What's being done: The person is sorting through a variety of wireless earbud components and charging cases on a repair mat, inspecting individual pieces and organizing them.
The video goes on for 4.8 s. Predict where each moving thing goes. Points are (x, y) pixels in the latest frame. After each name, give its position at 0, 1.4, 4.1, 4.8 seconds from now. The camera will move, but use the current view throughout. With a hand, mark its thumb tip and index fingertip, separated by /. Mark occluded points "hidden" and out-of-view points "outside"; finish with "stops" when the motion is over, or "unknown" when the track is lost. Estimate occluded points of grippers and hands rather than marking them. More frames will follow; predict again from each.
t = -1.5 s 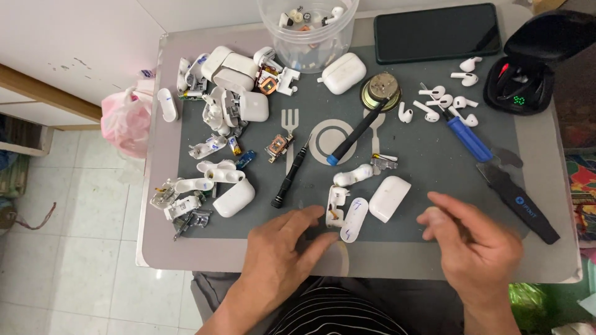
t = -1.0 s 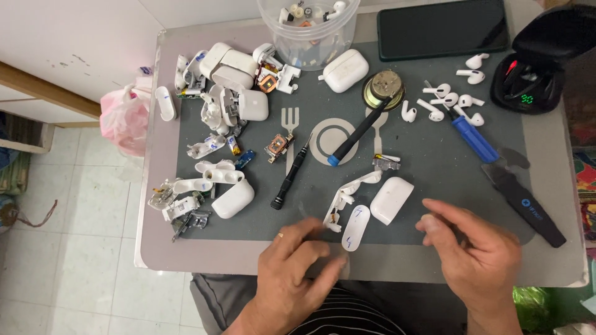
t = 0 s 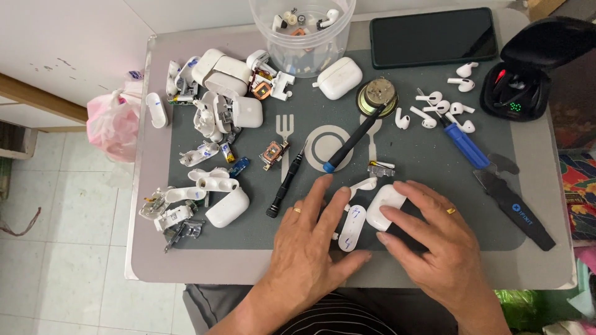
white oval case lid with blue writing: (352, 228) (366, 231) stops
wide white charging case shell: (385, 207) (389, 207) (411, 208) (411, 208)
white earbud cradle insert: (362, 186) (363, 199) (365, 205) (365, 205)
left hand: (365, 254)/(345, 192) (357, 232)/(360, 213) (168, 255)/(134, 242) (144, 238)/(129, 228)
right hand: (382, 232)/(383, 210) (373, 241)/(372, 232) (414, 200)/(390, 234) (424, 188)/(430, 187)

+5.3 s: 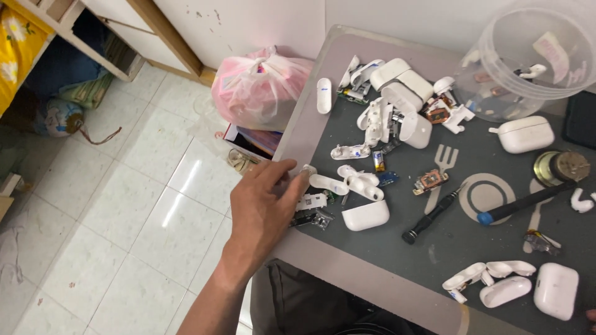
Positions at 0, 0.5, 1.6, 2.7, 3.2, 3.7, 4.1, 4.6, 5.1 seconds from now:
small metal case hinge: hidden hidden hidden hidden hidden (397, 105) (399, 107) (407, 117) (408, 128)
small square white case shell: (415, 130) (415, 130) (415, 130) (415, 130) (415, 130) (445, 120) (437, 121) stops
white plastic insert with blue mark: (350, 152) (360, 144) (361, 138) hidden hidden hidden hidden hidden hidden
left hand: (306, 172)/(299, 162) (353, 154)/(358, 128) (345, 161)/(351, 147) (362, 118)/(359, 118) (387, 117)/(392, 112) (392, 107)/(398, 106) (392, 112)/(393, 113) (399, 125)/(408, 121) (398, 133)/(414, 128)

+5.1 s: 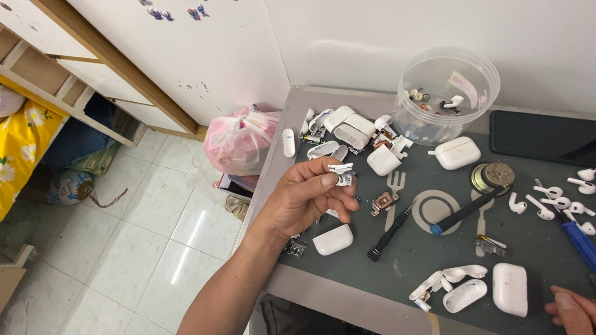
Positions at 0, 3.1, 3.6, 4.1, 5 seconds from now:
small metal case hinge: (342, 174) (326, 169) (332, 176) (388, 224) (397, 222)
left hand: (334, 179)/(347, 173) (315, 165)/(325, 176) (324, 174)/(334, 185) (381, 214)/(382, 235) (385, 219)/(398, 222)
right hand: (556, 291)/(550, 286) (567, 283)/(561, 282) unknown

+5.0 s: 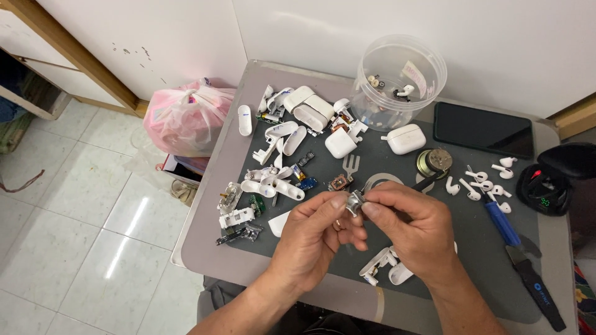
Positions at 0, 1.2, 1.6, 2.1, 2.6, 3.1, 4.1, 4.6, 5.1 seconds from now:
small metal case hinge: (354, 203) (367, 212) (367, 212) (368, 213) (368, 211) (367, 211) (319, 155) stops
left hand: (343, 200)/(355, 204) (359, 216)/(369, 218) (359, 216)/(370, 216) (360, 218)/(367, 209) (360, 220)/(365, 204) (349, 213)/(363, 202) (290, 147)/(298, 139) (300, 138)/(310, 128) (319, 132)/(319, 128)
right hand: (367, 208)/(365, 200) (381, 199)/(374, 205) (380, 199)/(373, 204) (377, 198)/(372, 205) (376, 196)/(370, 203) (376, 197)/(369, 204) (377, 192)/(368, 201) stops

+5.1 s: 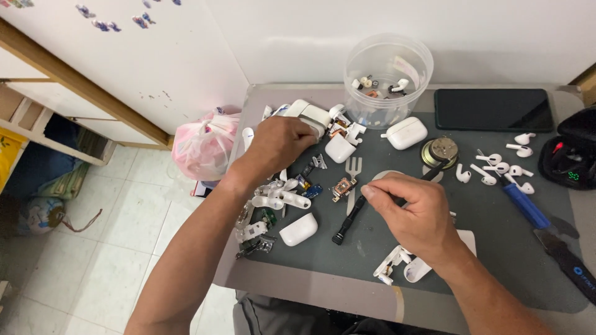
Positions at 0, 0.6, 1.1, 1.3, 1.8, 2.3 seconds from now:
small metal case hinge: hidden (372, 167) (375, 180) (371, 184) stops
left hand: (315, 139)/(316, 135) (371, 181)/(370, 177) (364, 182)/(367, 162) (359, 183)/(364, 166) (355, 184)/(360, 172) (354, 185)/(359, 172)
right hand: (367, 185)/(363, 197) (382, 176)/(367, 168) (387, 181)/(363, 178) (384, 185)/(362, 183) (386, 182)/(367, 187) (382, 182)/(361, 182)

